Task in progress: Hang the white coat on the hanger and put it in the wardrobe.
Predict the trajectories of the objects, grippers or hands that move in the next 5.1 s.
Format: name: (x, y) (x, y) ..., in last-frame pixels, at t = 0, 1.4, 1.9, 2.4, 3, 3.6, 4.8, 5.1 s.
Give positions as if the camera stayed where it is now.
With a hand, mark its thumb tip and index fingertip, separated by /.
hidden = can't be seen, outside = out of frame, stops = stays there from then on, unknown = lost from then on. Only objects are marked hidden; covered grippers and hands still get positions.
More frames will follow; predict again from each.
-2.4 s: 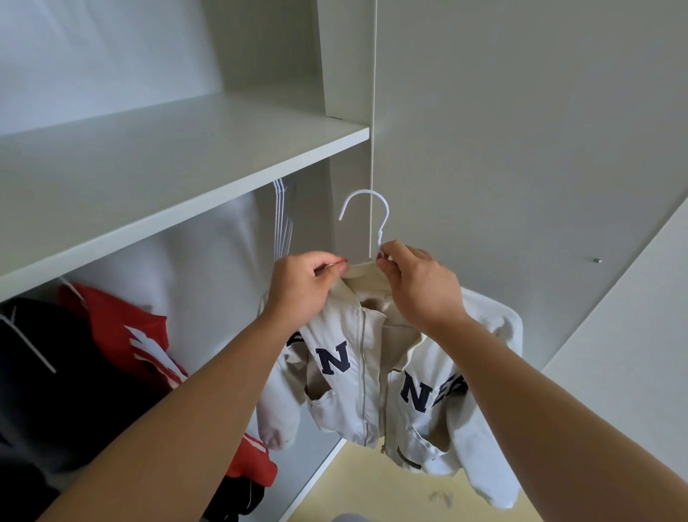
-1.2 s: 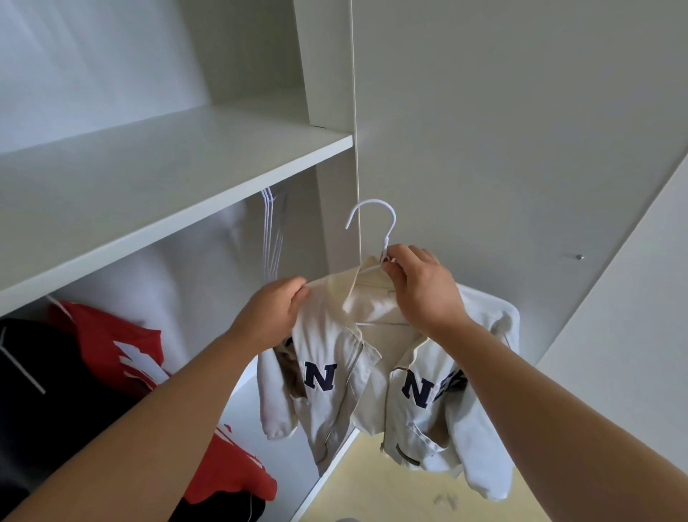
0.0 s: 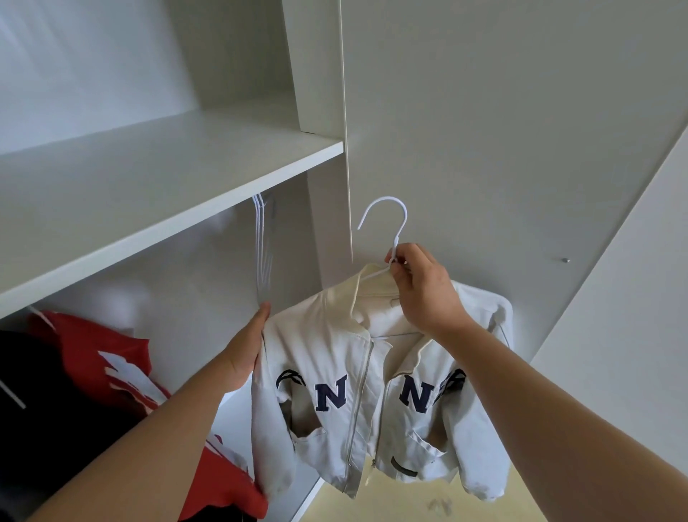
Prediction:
white coat with navy letters: (378, 377) (369, 344) (367, 351) (360, 358) (359, 372) (357, 415) (201, 404) (201, 405)
white wire coat hanger: (391, 262) (381, 246) (369, 256) (362, 266) (337, 286) (302, 312) (81, 270) (77, 270)
left hand: (270, 301)/(293, 318) (309, 277)/(311, 263) (319, 287)/(331, 284) (304, 290)/(318, 281) (319, 298)/(312, 311) (309, 312)/(309, 321) (74, 259)/(103, 274) (74, 267)/(100, 278)
right hand: (400, 265)/(390, 264) (367, 254)/(374, 256) (358, 264)/(364, 268) (399, 288)/(402, 291) (395, 312)/(387, 314) (360, 343)/(356, 351) (191, 372)/(192, 372) (185, 363)/(180, 363)

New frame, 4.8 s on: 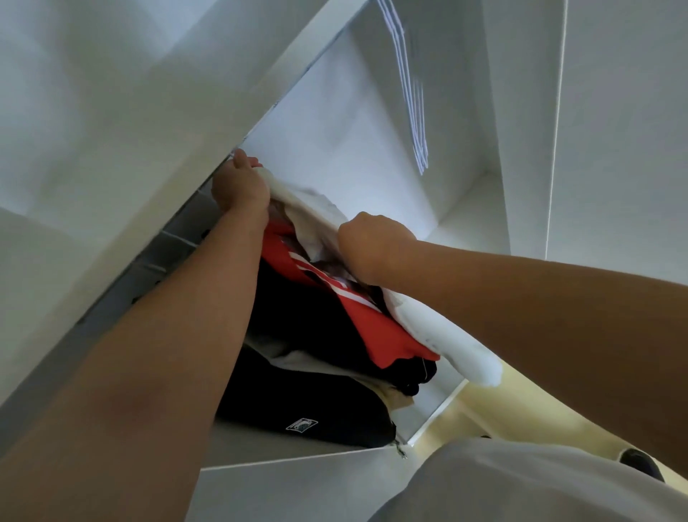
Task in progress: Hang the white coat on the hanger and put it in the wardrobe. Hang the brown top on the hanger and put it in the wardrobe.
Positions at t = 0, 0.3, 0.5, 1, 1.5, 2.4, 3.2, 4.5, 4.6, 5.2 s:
white coat with navy letters: (376, 282) (375, 282) (385, 282) (393, 274) (393, 274) (393, 274) (393, 274) (393, 274) (393, 274) hidden
white wire coat hanger: (242, 164) (240, 165) (250, 171) (262, 180) (262, 180) (262, 180) (262, 180) hidden hidden hidden
white wire hanger: (406, 92) (406, 92) (406, 92) (406, 92) (406, 92) (414, 92) (406, 125) outside outside hidden
left hand: (233, 154)/(261, 165) (237, 163)/(261, 170) (255, 167)/(265, 176) (342, 174)/(337, 181) (405, 127)/(412, 143) (429, 126)/(429, 119) (443, 144)/(444, 146) (670, 264)/(658, 270) outside outside
right hand: (361, 253)/(362, 253) (353, 244)/(349, 244) (361, 249)/(357, 247) (413, 191)/(428, 210) (472, 160)/(479, 179) (485, 153)/(494, 172) (476, 172)/(479, 163) outside outside unknown

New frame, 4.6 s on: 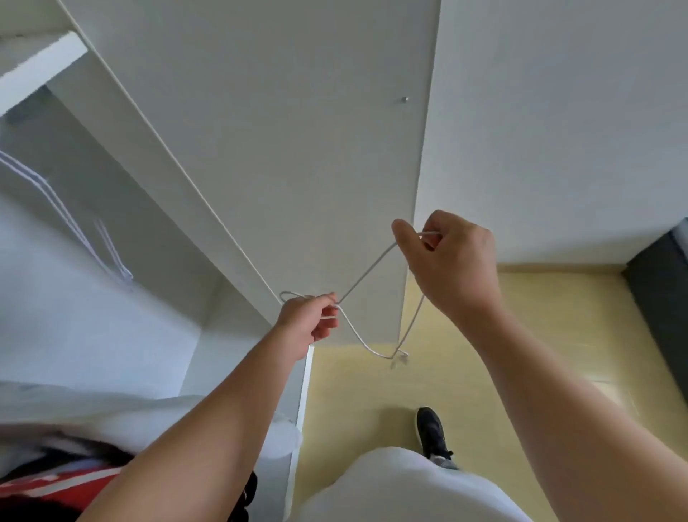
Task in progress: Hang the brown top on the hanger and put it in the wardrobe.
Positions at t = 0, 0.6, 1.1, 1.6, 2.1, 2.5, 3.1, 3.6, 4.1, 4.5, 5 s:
white wire hanger: (374, 301) (590, 298) outside outside outside outside outside outside outside outside outside
left hand: (336, 298)/(335, 303) (491, 250)/(492, 270) outside outside outside outside outside outside outside outside outside
right hand: (400, 223)/(437, 255) outside outside outside outside outside outside outside outside outside outside

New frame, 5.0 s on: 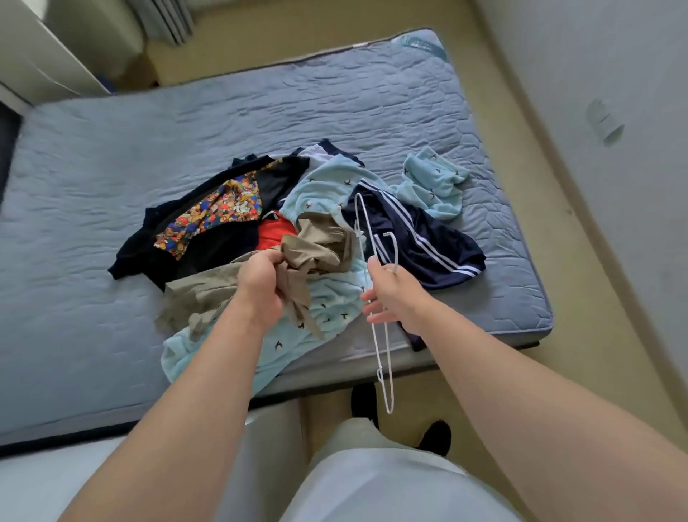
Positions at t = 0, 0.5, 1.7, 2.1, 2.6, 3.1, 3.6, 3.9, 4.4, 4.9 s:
white wire hanger: (376, 296) (410, 315) (449, 181) (458, 138) (474, 107) (549, 152) (479, 203) (506, 209) (595, 207) (625, 138)
brown top: (274, 269) (312, 286) (377, 278) (389, 241) (360, 214) (376, 247) (381, 256) (392, 258) (430, 261) (466, 249)
left hand: (284, 254)/(297, 249) (312, 262)/(332, 246) (307, 257)/(298, 252) (394, 271)/(377, 283) (418, 303)/(354, 240) (366, 194)/(371, 203) (434, 100)/(424, 127) (338, 110)/(379, 86) (321, 178)/(316, 196) (449, 356)/(450, 300)
right hand: (370, 256)/(369, 274) (400, 268)/(396, 282) (432, 189)/(441, 171) (436, 115)/(456, 102) (431, 52)/(496, 33) (532, 125)/(574, 120) (421, 255)/(454, 201) (461, 211)/(497, 196) (564, 179)/(592, 183) (615, 73)/(605, 107)

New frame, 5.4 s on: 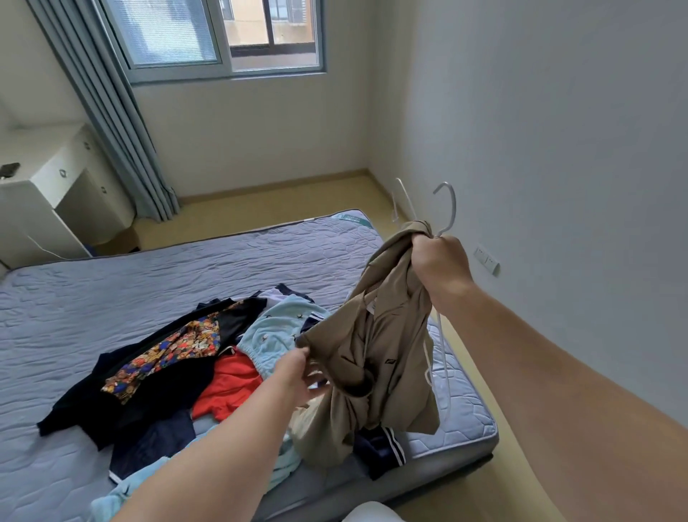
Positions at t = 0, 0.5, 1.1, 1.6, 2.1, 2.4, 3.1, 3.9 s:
white wire hanger: (432, 274) (436, 290) (455, 301) (459, 330) (459, 344) (380, 325) (349, 332) (355, 290)
brown top: (374, 344) (380, 348) (360, 361) (356, 366) (347, 367) (320, 380) (321, 371) (321, 314)
left hand: (311, 355)/(319, 355) (294, 377)/(295, 352) (297, 277)/(294, 296) (327, 275)/(329, 277) (322, 270)/(332, 264) (279, 274)/(278, 299) (334, 290)/(335, 299) (350, 262)/(349, 253)
right hand: (417, 238)/(414, 255) (429, 234)/(423, 254) (449, 254)/(441, 264) (444, 281)/(444, 290) (439, 279)/(436, 306) (399, 296)/(415, 323) (362, 280)/(362, 317) (380, 269)/(374, 275)

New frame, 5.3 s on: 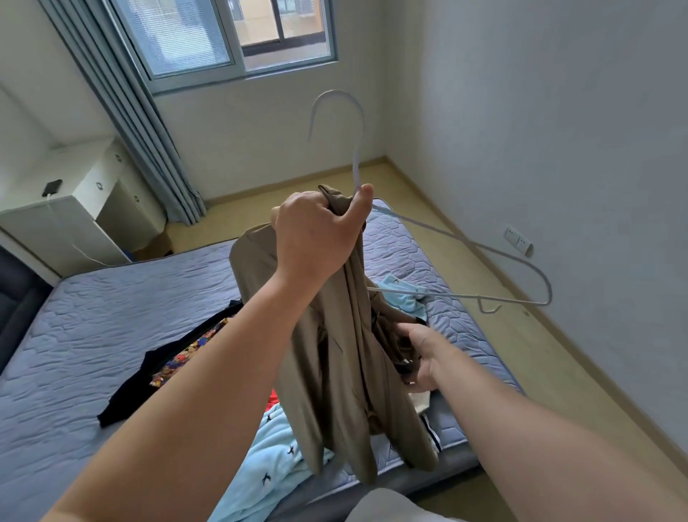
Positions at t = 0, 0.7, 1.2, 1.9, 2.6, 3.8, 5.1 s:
white wire hanger: (392, 253) (332, 255) (305, 272) (326, 256) (340, 253) (400, 245) (404, 281)
brown top: (339, 339) (317, 332) (328, 337) (344, 339) (372, 345) (412, 353) (414, 366)
left hand: (363, 185)/(334, 237) (316, 207)/(269, 248) (306, 233)/(273, 265) (341, 219)/(307, 254) (340, 216)/(308, 261) (354, 234)/(336, 241) (410, 261)/(385, 268)
right hand: (383, 331)/(378, 354) (408, 317)/(401, 320) (430, 255)/(420, 260) (386, 250)/(381, 234) (434, 256)/(432, 246) (459, 238)/(459, 240) (463, 253)/(464, 269)

